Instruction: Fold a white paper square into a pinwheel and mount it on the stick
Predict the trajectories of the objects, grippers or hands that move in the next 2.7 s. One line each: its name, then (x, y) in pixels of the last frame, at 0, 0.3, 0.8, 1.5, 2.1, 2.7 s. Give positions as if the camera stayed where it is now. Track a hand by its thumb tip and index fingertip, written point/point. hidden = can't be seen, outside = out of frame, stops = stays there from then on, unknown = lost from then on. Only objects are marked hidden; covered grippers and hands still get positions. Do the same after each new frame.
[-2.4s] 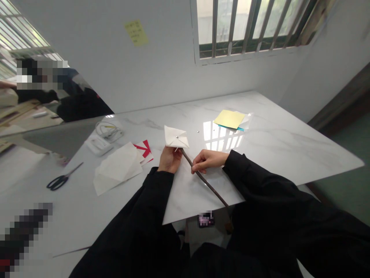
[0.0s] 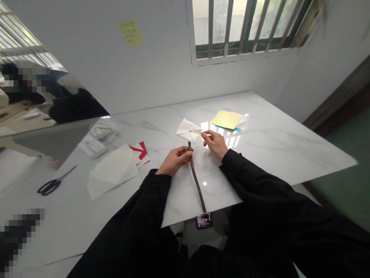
right hand: (201, 133)/(200, 136) (199, 134)/(198, 142) (201, 133)/(200, 135) (207, 127)/(204, 128) (205, 128)/(204, 146) (205, 126)/(203, 147)

